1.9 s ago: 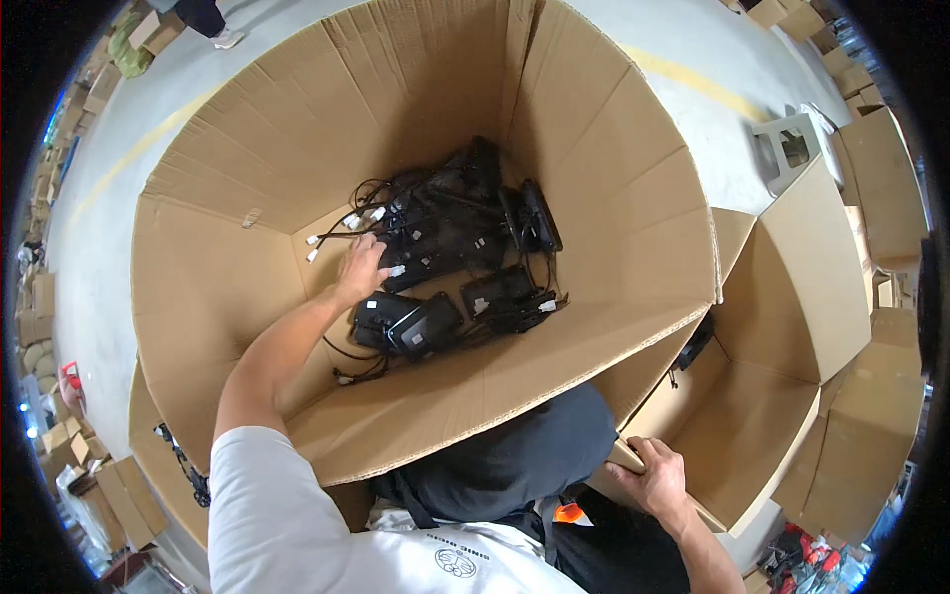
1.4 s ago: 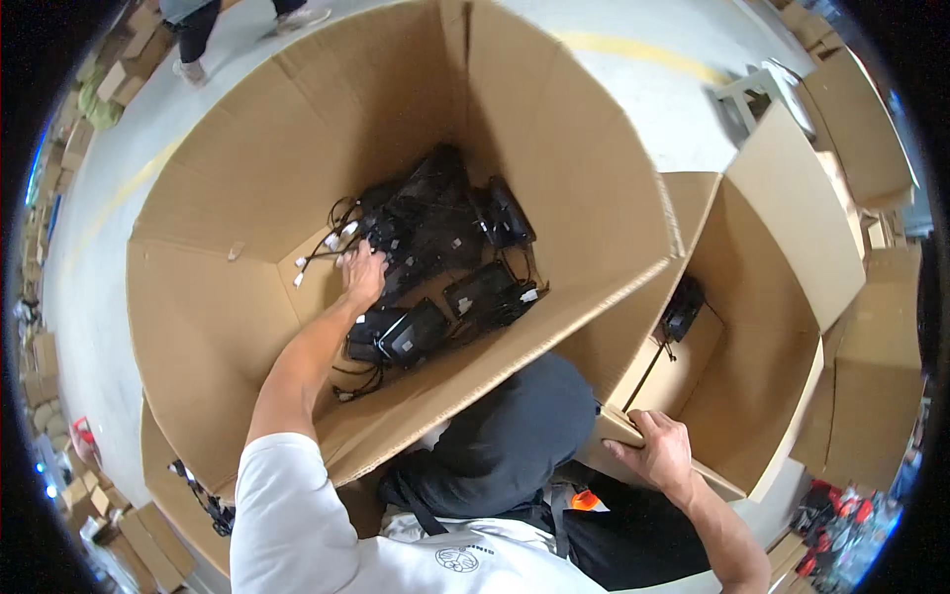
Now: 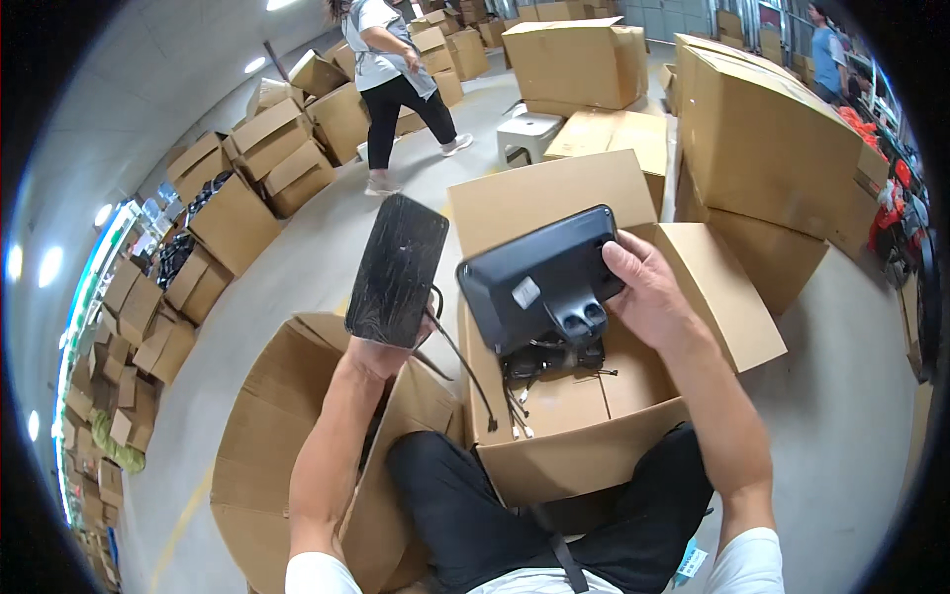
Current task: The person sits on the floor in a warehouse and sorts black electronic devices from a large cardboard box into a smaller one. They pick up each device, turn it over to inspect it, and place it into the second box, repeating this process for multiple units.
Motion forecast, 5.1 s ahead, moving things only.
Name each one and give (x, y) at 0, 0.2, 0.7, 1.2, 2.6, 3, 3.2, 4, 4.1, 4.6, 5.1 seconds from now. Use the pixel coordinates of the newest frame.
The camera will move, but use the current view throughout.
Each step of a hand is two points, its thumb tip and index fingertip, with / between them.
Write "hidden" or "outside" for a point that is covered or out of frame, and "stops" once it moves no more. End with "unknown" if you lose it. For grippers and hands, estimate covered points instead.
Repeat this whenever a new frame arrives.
black display unit with cables: (537, 278) (527, 301) (560, 312) (542, 316) (628, 330) (617, 342) (620, 334) hidden hidden hidden hidden
black display unit with cables: (396, 270) (531, 254) (559, 265) (533, 312) (623, 339) (612, 351) hidden hidden hidden hidden hidden
black display unit with cables: (396, 516) (396, 516) (396, 516) (396, 516) (396, 516) (396, 516) (396, 516) (396, 516) (396, 516) (406, 521) (428, 496)
black display unit with cables: (429, 506) (429, 506) (429, 506) (429, 506) (429, 506) (429, 506) (429, 506) (429, 506) (429, 506) (429, 506) (443, 488)
left hand: (404, 289)/(426, 283) (501, 312)/(528, 316) (508, 307)/(550, 305) (536, 334)/(525, 319) (516, 299)/(518, 313) (535, 313)/(526, 316) (547, 324)/(534, 314) (390, 482)/(386, 487) (410, 526)/(402, 508) (410, 531)/(395, 530) (418, 493)/(426, 501)
right hand: (604, 243)/(575, 233) (594, 258)/(568, 255) (580, 274)/(592, 257) (568, 293)/(575, 284) (642, 332)/(635, 342) (633, 346)/(630, 361) (632, 343)/(645, 355) (555, 464)/(554, 439) stops

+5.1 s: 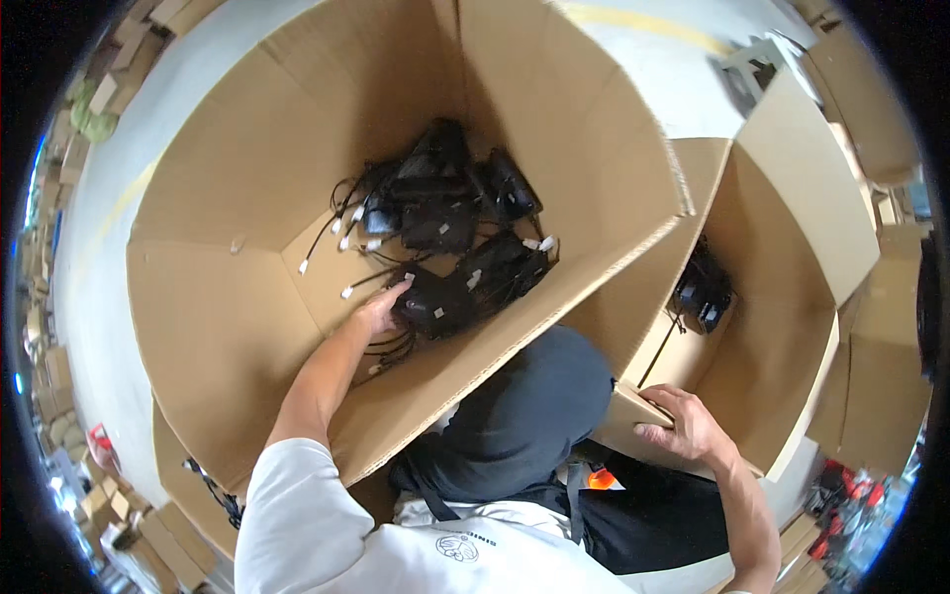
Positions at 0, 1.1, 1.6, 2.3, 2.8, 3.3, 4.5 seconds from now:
black display unit with cables: (423, 297) (558, 323) (623, 580) (757, 519) (736, 497) (735, 529) (895, 385)
black display unit with cables: (450, 301) (523, 414) outside (817, 545) (775, 512) (779, 541) hidden
left hand: (411, 281)/(409, 290) (309, 251)/(352, 220) (366, 319)/(424, 272) (705, 464)/(682, 344) (677, 462)/(722, 408) (660, 470)/(751, 469) (868, 402)/(905, 268)
right hand: (637, 434)/(646, 397) (553, 298)/(601, 174) (593, 488)/(676, 296) (727, 444)/(745, 308) (690, 421)/(733, 304) (704, 406)/(795, 358) (844, 448)/(893, 386)

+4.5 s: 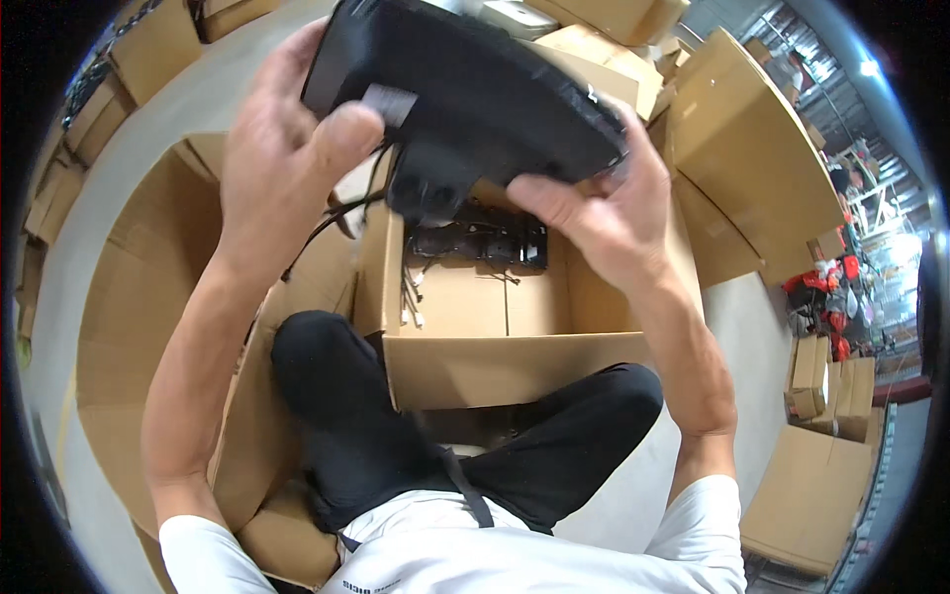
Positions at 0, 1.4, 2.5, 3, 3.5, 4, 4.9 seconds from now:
black display unit with cables: (463, 97) (559, 256) (553, 241) stops
black display unit with cables: (490, 59) (547, 250) hidden hidden hidden hidden hidden
black display unit with cables: hidden hidden (252, 325) (271, 313) (279, 360) (184, 249) (523, 228)
black display unit with cables: hidden hidden hidden hidden (289, 328) (156, 147) (496, 218)
left hand: (404, 139)/(364, 58) (525, 263)/(538, 240) (231, 292)/(231, 296) (284, 319)/(266, 280) (271, 324)/(263, 325) (150, 212)/(167, 196) (506, 162)/(506, 186)
right hand: (513, 192)/(556, 104) (571, 256)/(553, 267) (463, 373)/(452, 339) (472, 378)/(460, 344) (460, 374)/(456, 345) (419, 282)/(411, 258) (529, 204)/(507, 204)

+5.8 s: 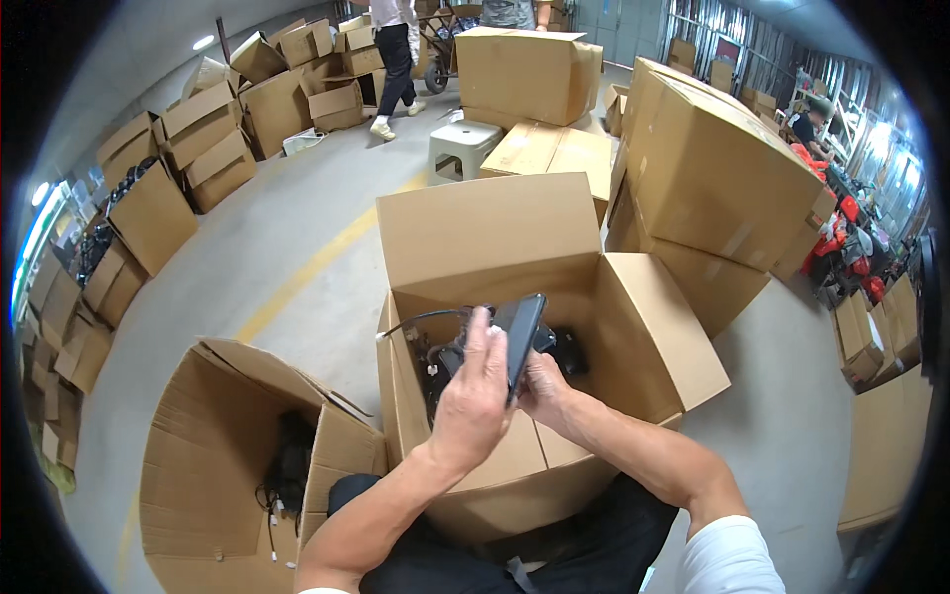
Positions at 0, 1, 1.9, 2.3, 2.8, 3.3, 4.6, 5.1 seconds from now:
black display unit with cables: (518, 342) (443, 313) (524, 308) (536, 324) (532, 324) (549, 336) (541, 376) (552, 398)
black display unit with cables: (463, 367) (536, 352) (528, 360) (539, 366) (535, 364) (550, 373) (521, 390) (553, 351)
left hand: (503, 385)/(505, 331) (436, 319)/(429, 309) (505, 355)/(499, 334) (523, 363)/(514, 348) (527, 368)/(507, 345) (534, 387)/(514, 350) (515, 350)/(525, 356) (561, 407)/(542, 357)
right hand: (511, 332)/(492, 341) (551, 360)/(554, 318) (590, 337)/(585, 318) (578, 333)/(580, 324) (573, 353)/(576, 329) (576, 376)/(590, 338) (561, 416)/(568, 396) (561, 397)/(572, 342)

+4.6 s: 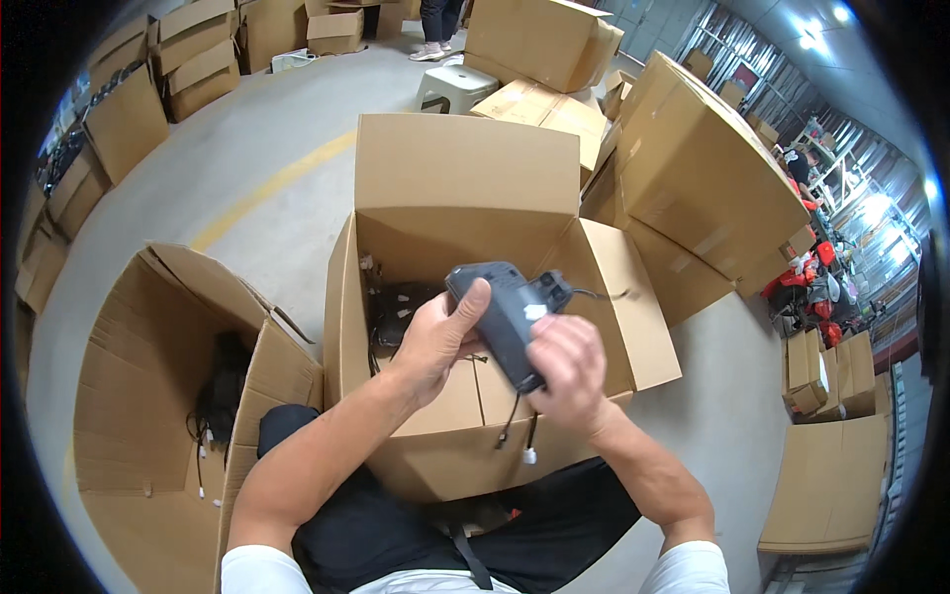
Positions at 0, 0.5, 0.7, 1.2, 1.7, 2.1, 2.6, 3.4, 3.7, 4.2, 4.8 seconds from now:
black display unit with cables: (503, 322) (512, 346) (511, 348) (514, 354) (535, 317) (534, 321) (529, 321) (470, 370) (490, 359) (467, 374) (458, 424)
black display unit with cables: (481, 333) (525, 294) (525, 300) (527, 299) (523, 289) (521, 291) (527, 345) (532, 356) (541, 368) (552, 342) (562, 328)
left hand: (483, 286)/(488, 298) (528, 355)/(511, 300) (529, 356)/(513, 304) (529, 356)/(513, 311) (517, 353)/(508, 307) (519, 353)/(513, 310) (477, 284)/(492, 308) (526, 383)/(510, 320) (529, 397)/(519, 333) (503, 329)/(498, 314) (524, 378)/(515, 345)
right hand: (519, 368)/(534, 346) (529, 344)/(543, 291) (529, 347)/(540, 301) (527, 347)/(541, 305) (602, 291)/(572, 289) (600, 292)/(569, 292) (526, 357)/(571, 308) (555, 337)/(560, 310) (556, 353)/(556, 322) (609, 305)/(594, 297) (634, 304)/(618, 298)

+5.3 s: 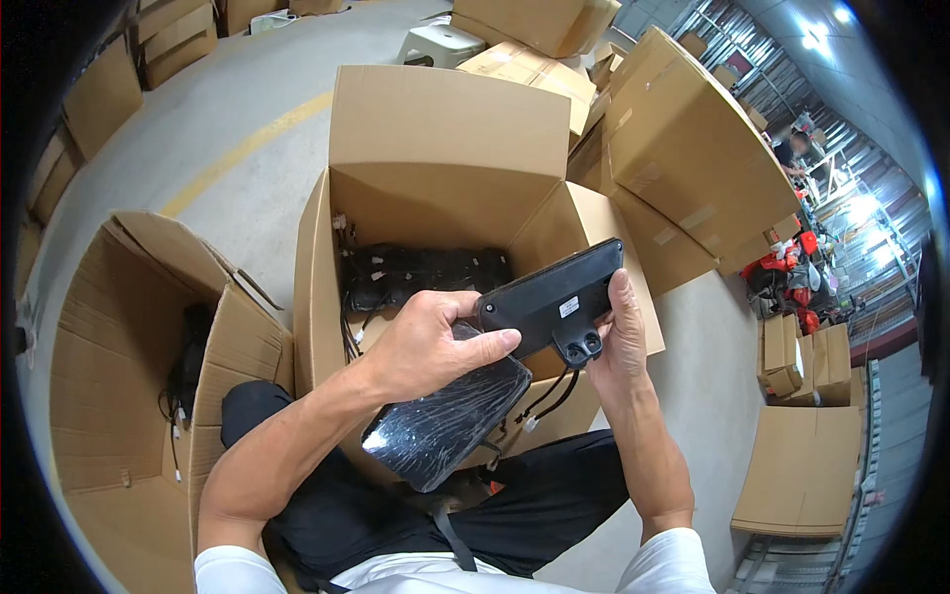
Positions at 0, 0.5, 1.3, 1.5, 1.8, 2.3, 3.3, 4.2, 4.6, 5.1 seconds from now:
black display unit with cables: (447, 411) (444, 425) (432, 381) (420, 387) (511, 248) (528, 240) (450, 224) (504, 325) (481, 334) (481, 334)
black display unit with cables: (551, 298) (533, 304) (477, 376) (468, 388) (515, 294) (522, 286) (461, 228) (512, 325) (490, 328) (490, 328)
left hand: (515, 343)/(506, 335) (509, 329)/(505, 330) (479, 271)/(469, 275) (460, 247)/(466, 265) (460, 260)/(484, 277) (513, 314)/(486, 270) (466, 247)/(447, 239) (506, 337)/(487, 335) (330, 254)/(320, 233) (159, 409)/(161, 417)
right hand: (626, 272)/(589, 267) (598, 266)/(575, 273) (494, 339)/(493, 311) (495, 333)/(503, 296) (564, 266)/(569, 245) (584, 273)/(573, 260) (553, 244)/(550, 237) (538, 251)/(534, 242) (514, 305)/(529, 304) unknown

